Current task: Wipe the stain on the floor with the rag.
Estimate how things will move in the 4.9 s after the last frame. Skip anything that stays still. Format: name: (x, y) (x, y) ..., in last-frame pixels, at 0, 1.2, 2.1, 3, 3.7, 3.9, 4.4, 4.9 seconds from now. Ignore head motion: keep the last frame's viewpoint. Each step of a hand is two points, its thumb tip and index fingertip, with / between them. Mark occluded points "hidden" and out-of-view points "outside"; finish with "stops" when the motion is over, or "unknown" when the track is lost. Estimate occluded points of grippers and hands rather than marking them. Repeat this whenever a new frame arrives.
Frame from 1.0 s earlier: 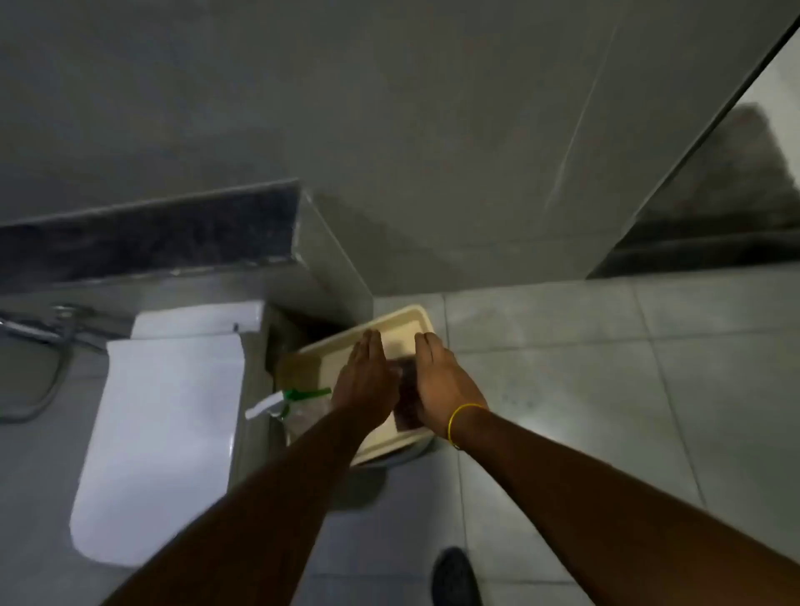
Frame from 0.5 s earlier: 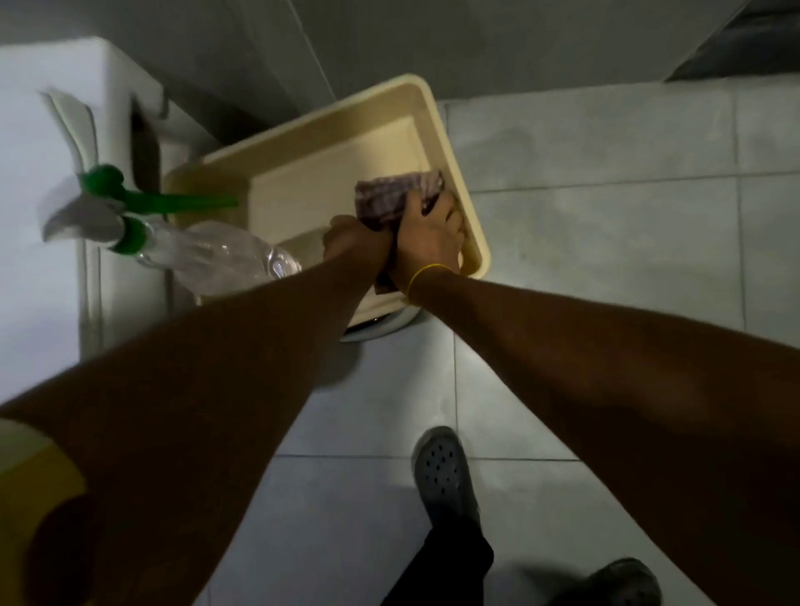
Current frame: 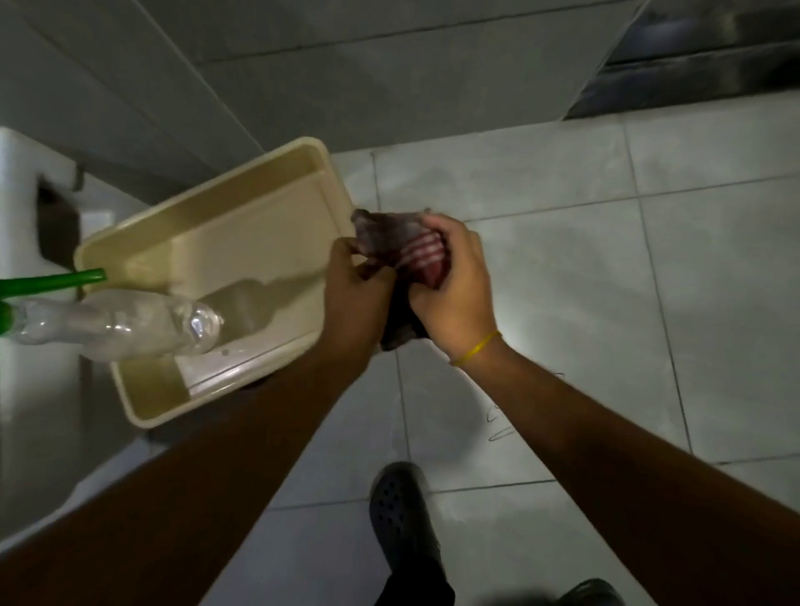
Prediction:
red checkered rag: (402, 269) (564, 416) (594, 395) (572, 376) (610, 411) (535, 379) (600, 435) (512, 424)
left hand: (389, 279)/(378, 256) (464, 421)/(452, 385) (464, 419)/(454, 387) (469, 424)/(448, 383) (472, 425)/(447, 382) (472, 425)/(447, 382) (472, 421)/(446, 380) (486, 416)/(470, 391)
right hand: (420, 287)/(424, 226) (537, 422)/(554, 393) (559, 392)/(587, 370) (544, 375)/(572, 354) (578, 402)/(609, 386) (503, 386)/(526, 360) (573, 440)/(599, 415) (496, 454)/(489, 422)

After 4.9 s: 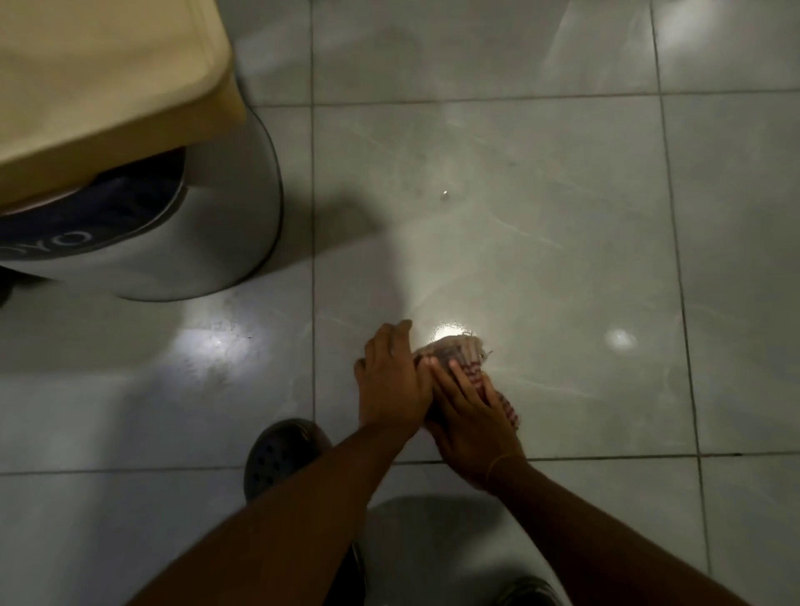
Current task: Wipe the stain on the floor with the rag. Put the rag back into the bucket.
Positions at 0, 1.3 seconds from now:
red checkered rag: (464, 381) outside
left hand: (426, 361)/(409, 326) outside
right hand: (436, 418)/(433, 376) outside

